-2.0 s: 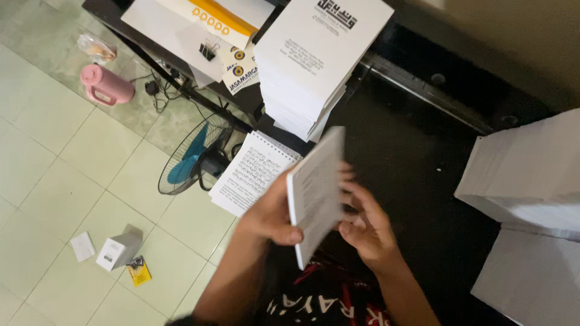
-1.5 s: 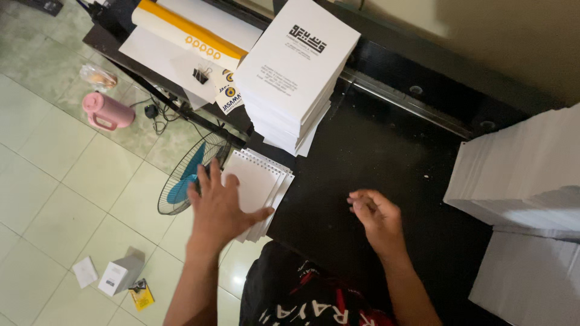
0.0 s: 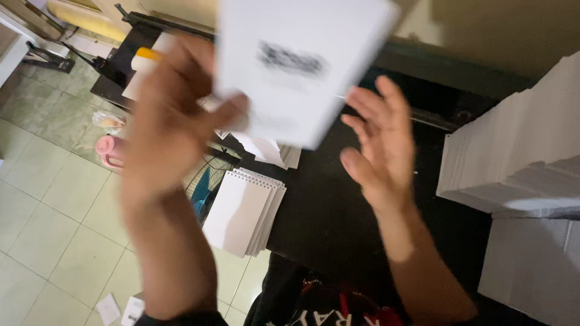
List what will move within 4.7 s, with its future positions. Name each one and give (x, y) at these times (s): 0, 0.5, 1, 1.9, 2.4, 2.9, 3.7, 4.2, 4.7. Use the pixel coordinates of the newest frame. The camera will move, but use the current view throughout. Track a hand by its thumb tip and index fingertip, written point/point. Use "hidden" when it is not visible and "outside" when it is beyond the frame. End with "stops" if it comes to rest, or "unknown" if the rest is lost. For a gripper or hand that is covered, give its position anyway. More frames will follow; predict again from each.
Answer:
page bundle with black logo cover: (295, 65) (372, 201) (370, 206) (361, 180) (360, 144) (347, 118) stops
left hand: (247, 105)/(221, 83) (359, 208)/(356, 200) (365, 210)/(356, 202) (367, 204)/(364, 195) (340, 202)/(333, 198) (352, 220)/(340, 206) (360, 219)/(347, 204) (363, 220)/(348, 207) (365, 223)/(349, 210)
right hand: (348, 157)/(383, 88) (360, 212)/(366, 208) (364, 212)/(370, 210) (377, 222)/(397, 198) (365, 171)/(385, 156) (350, 138)/(372, 127) (347, 135)/(371, 119) stops

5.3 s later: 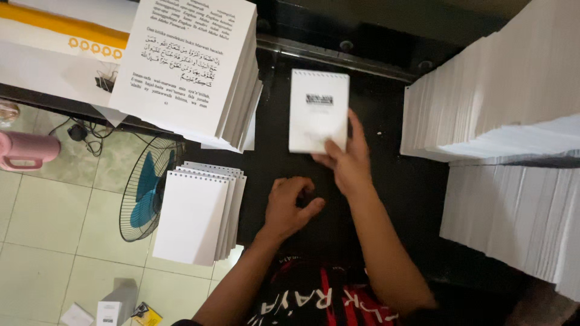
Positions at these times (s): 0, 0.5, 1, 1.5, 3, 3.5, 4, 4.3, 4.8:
page bundle with black logo cover: (319, 111) (294, 196) (182, 214) (184, 220) stops
page bundle with Arabic and Latin text: (183, 56) (183, 56) (183, 56) (183, 56) (353, 162) (352, 174) (349, 169) (336, 148) (309, 100)
left hand: (326, 206)/(313, 195) (285, 247)/(298, 199) (217, 240)/(169, 225) (76, 100)/(78, 76) (328, 195)/(329, 169) (347, 186)/(344, 180) (340, 182)/(337, 175) (338, 179)/(335, 166) (321, 200)/(305, 185)
right hand: (327, 146)/(351, 117) (318, 232)/(329, 181) (316, 208)/(306, 192) (244, 189)/(248, 125) (355, 194)/(370, 155) (353, 185)/(357, 180) (357, 188)/(367, 175) (357, 191)/(374, 163) (320, 133)/(338, 113)

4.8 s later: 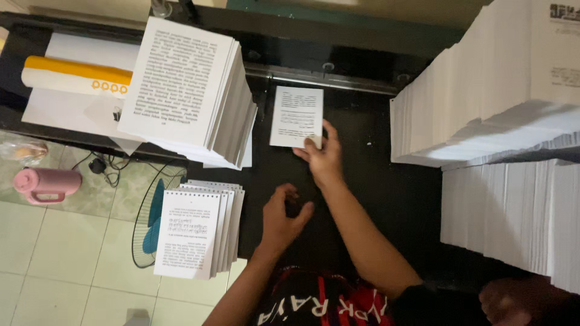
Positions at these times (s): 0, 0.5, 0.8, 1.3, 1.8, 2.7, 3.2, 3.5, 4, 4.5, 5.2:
page bundle with Arabic and Latin text: (297, 117) (288, 102) (289, 102) (288, 103) (288, 103) (248, 229) (188, 226) (183, 235) stops
page bundle with dense text: (177, 83) (177, 83) (177, 83) (177, 83) (177, 83) (177, 83) (177, 83) (177, 83) (176, 81) (166, 74) (331, 167)
left hand: (311, 207)/(296, 194) (323, 214)/(306, 194) (324, 207)/(308, 193) (324, 209)/(313, 195) (320, 204)/(311, 194) (264, 297)/(256, 224) (218, 240)/(175, 228) (96, 120)/(100, 101) (137, 106)/(139, 96) (119, 106)/(118, 94) (324, 184)/(326, 167)
right hand: (309, 146)/(325, 127) (296, 123)/(314, 107) (294, 122)/(315, 104) (294, 124)/(308, 103) (297, 127)/(317, 108) (312, 238)/(312, 200) (312, 221)/(309, 213) (240, 211)/(240, 165) (209, 187)/(206, 142) (218, 190)/(210, 139) (341, 188)/(340, 173)

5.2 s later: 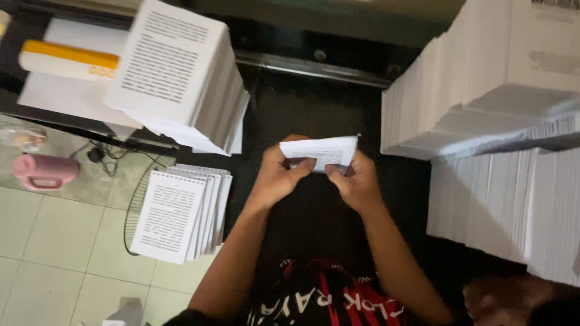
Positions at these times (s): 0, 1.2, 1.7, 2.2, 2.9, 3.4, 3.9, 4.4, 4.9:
page bundle with dense text: (319, 154) (330, 176) (310, 155) (289, 116) (279, 90) (279, 88) (278, 88) (287, 98) (309, 153)
left hand: (310, 169)/(312, 152) (323, 185)/(317, 179) (317, 183)/(313, 174) (295, 186)/(285, 180) (308, 198)/(295, 186) (310, 192)/(298, 185) (309, 190)/(299, 183) (303, 189)/(298, 186) (261, 183)/(291, 173)
right hand: (327, 175)/(326, 159) (331, 186)/(336, 178) (329, 191)/(347, 161) (299, 142)/(316, 122) (286, 108)/(302, 90) (285, 107)/(301, 88) (285, 106)/(304, 89) (296, 124)/(316, 104) (322, 188)/(349, 149)

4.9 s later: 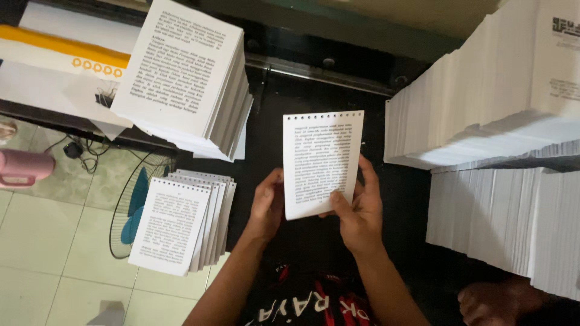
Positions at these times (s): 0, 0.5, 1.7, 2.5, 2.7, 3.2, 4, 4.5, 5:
page bundle with dense text: (321, 164) (223, 228) (166, 225) stops
page bundle with printed paragraphs: (178, 68) (178, 68) (184, 66) (171, 57) (149, 48) (324, 163) (332, 188) (331, 190) (315, 166)
left hand: (273, 195)/(300, 183) (242, 287)/(242, 210) (126, 79)/(139, 90) (115, 86)/(109, 72) (97, 82)/(80, 70) (310, 191)/(310, 168) (325, 201)/(318, 189) (323, 198)/(315, 196) (311, 193)/(309, 178)
right hand: (335, 201)/(362, 162) (271, 247)/(271, 205) (203, 182)/(208, 125) (204, 179)/(203, 119) (233, 147)/(250, 97) (321, 192)/(321, 171) (334, 203)/(339, 191) (332, 203)/(335, 195) (332, 203)/(351, 175)

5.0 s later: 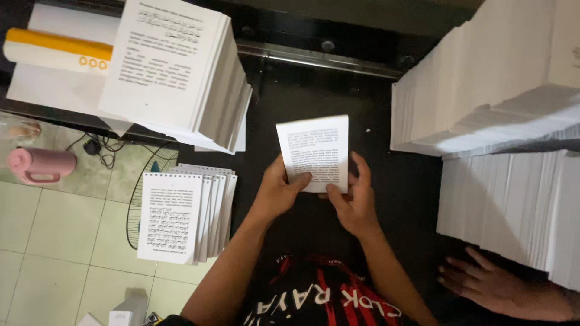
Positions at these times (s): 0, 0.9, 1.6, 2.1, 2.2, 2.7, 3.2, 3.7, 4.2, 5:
page bundle with printed paragraphs: (315, 154) (281, 83) (275, 79) (277, 80) (278, 80) (308, 140) (256, 221) (152, 230) (144, 251) (144, 251)
page bundle with Arabic lines at top: (163, 62) (163, 62) (163, 62) (163, 62) (163, 62) (163, 62) (163, 62) (163, 62) (163, 62) (152, 56)
left hand: (310, 181)/(307, 166) (301, 199)/(288, 186) (314, 200)/(295, 184) (315, 201)/(296, 183) (314, 198)/(296, 180) (279, 188)/(281, 177) (244, 281)/(274, 198) (207, 233)/(155, 222) (56, 95)/(68, 79) (104, 88)/(100, 85)
right hand: (331, 191)/(352, 162) (292, 113)/(309, 97) (288, 108)/(303, 89) (290, 109)/(306, 91) (291, 108)/(311, 91) (322, 179)/(346, 150) (296, 246)/(301, 201) (316, 215)/(310, 206) (203, 196)/(203, 141) (182, 175)/(179, 125)

